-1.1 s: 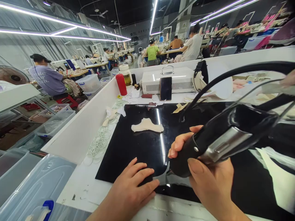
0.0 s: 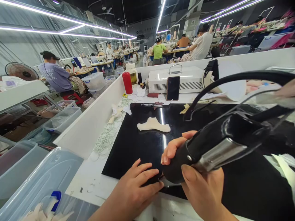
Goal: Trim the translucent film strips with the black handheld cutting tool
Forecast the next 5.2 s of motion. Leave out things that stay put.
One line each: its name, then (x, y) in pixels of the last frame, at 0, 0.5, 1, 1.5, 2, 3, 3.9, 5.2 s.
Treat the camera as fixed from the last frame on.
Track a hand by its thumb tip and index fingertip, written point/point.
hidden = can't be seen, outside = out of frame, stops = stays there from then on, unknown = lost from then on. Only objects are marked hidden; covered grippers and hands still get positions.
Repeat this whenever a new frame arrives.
black handheld cutting tool: (214, 145) (223, 148) (255, 126) (255, 124) (251, 132) (253, 144) (243, 152) (270, 139)
translucent film strip: (168, 182) (164, 181) (179, 175) (185, 176) (188, 176) (183, 180) (174, 183) (177, 169)
left hand: (156, 190)/(163, 185) (155, 186)/(159, 178) (158, 180)/(162, 177) (170, 188)/(181, 165) (179, 196)/(187, 164) (180, 201)/(187, 163) (175, 194)/(185, 167) (187, 208)/(189, 166)
right hand: (185, 160)/(186, 139) (180, 164)/(188, 146) (203, 147)/(210, 129) (204, 137)/(219, 120) (205, 141)/(217, 125) (209, 150)/(219, 136) (202, 157)/(198, 149) (214, 144)/(238, 135)

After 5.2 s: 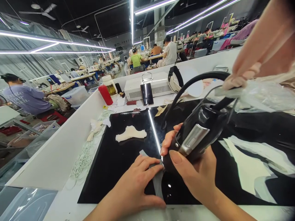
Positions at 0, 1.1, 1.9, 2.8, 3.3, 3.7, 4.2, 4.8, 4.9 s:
black handheld cutting tool: (196, 135) (196, 143) (200, 148) (210, 130) (190, 144) (192, 145) (196, 145) (193, 144) (193, 144)
translucent film strip: (157, 175) (156, 176) (156, 174) (155, 174) (157, 184) (156, 180) (156, 179) (155, 175) (156, 175)
left hand: (168, 215)/(166, 169) (167, 214)/(168, 169) (166, 204)/(166, 169) (150, 188)/(154, 188) (157, 190)/(163, 180) (156, 187)/(161, 177) (154, 187)/(160, 176) (156, 201)/(161, 181) (157, 203)/(161, 181)
right hand: (165, 147)/(177, 136) (165, 154)/(174, 147) (170, 160)/(175, 141) (183, 139)/(191, 126) (160, 158)/(172, 151) (164, 158)/(171, 143) (162, 155)/(171, 143) (165, 158)/(172, 139) (164, 158)/(171, 139)

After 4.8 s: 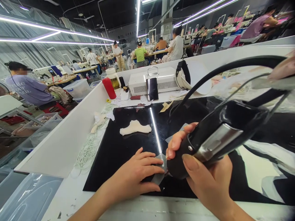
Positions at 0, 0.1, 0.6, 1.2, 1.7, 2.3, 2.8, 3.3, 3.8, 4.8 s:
black handheld cutting tool: (216, 136) (215, 137) (214, 142) (209, 149) (240, 123) (230, 129) (233, 126) (246, 122) (241, 126) (251, 123)
translucent film strip: (160, 169) (160, 169) (159, 172) (157, 176) (165, 167) (167, 167) (167, 166) (166, 166) (168, 167) (168, 166)
left hand: (161, 193)/(166, 175) (162, 195)/(166, 174) (163, 196)/(167, 172) (161, 190)/(165, 173) (170, 192)/(171, 169) (174, 190)/(177, 164) (173, 189)/(175, 164) (180, 180)/(184, 160) (182, 183)/(185, 160) (179, 182)/(184, 159)
right hand: (182, 150)/(187, 131) (181, 150)/(187, 132) (177, 152)/(185, 135) (165, 159)/(173, 150) (206, 132)/(214, 118) (199, 138)/(207, 129) (199, 133)/(209, 122) (211, 131)/(221, 117) (206, 131)/(217, 123) (216, 128)/(226, 115)

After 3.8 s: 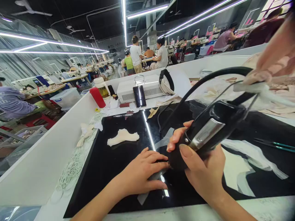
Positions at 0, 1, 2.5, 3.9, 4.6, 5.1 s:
black handheld cutting tool: (207, 132) (215, 129) (227, 108) stops
translucent film strip: (156, 176) (156, 175) (130, 177) (123, 136) hidden hidden
left hand: (169, 193)/(171, 167) (167, 191)/(170, 166) (129, 166)/(129, 167) (120, 140)/(123, 143) (161, 171)/(166, 175) (210, 187)/(215, 175)
right hand: (177, 141)/(186, 132) (184, 138)/(193, 124) (140, 165)/(142, 172) (153, 169)/(147, 168) (227, 170)/(223, 176) (233, 168)/(230, 176)

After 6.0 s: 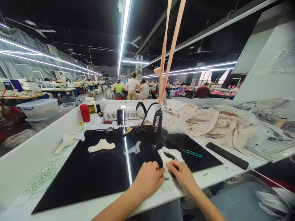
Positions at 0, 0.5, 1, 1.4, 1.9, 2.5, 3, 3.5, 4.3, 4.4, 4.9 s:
translucent film strip: (134, 149) (134, 149) (134, 149) (134, 149) (134, 149) (134, 149) (134, 149) (134, 149) (125, 155) (123, 157) (119, 167)
translucent film strip: (169, 165) (168, 165) (171, 152) (173, 139) (146, 166) (124, 168) (113, 170) stops
left hand: (163, 177)/(163, 174) (165, 179)/(168, 166) (166, 180)/(166, 176) (166, 181)/(168, 171) (149, 162)/(149, 167) (126, 161)/(123, 167) (112, 166)/(110, 169) (110, 160)/(113, 162) (114, 158)/(118, 154) (120, 163)/(123, 155) (120, 168)/(118, 171)
right hand: (165, 163)/(168, 169) (167, 162)/(168, 170) (176, 148)/(175, 154) (184, 143)/(182, 146) (154, 161)/(151, 172) (135, 173)/(136, 176) (128, 177)/(128, 182) (135, 160)/(131, 159) (126, 145)/(127, 154) (123, 145)/(124, 156) (125, 151)/(122, 160)

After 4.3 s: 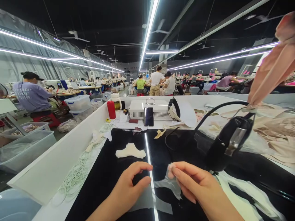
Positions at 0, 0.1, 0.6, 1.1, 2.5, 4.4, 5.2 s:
translucent film strip: (170, 182) (169, 187) (161, 200) (153, 190) (153, 195) (167, 214) (168, 201)
translucent film strip: (147, 200) (147, 200) (147, 200) (147, 200) (147, 200) (163, 206) (169, 208)
left hand: (149, 177)/(153, 171) (161, 191)/(162, 177) (162, 201)/(158, 202) (144, 180)/(143, 184) (141, 184)/(134, 193) (156, 212)/(164, 206) (162, 196)/(160, 197)
right hand: (170, 165)/(169, 177) (169, 168)/(166, 182) (171, 178)/(161, 184) (168, 181)/(168, 191) unknown

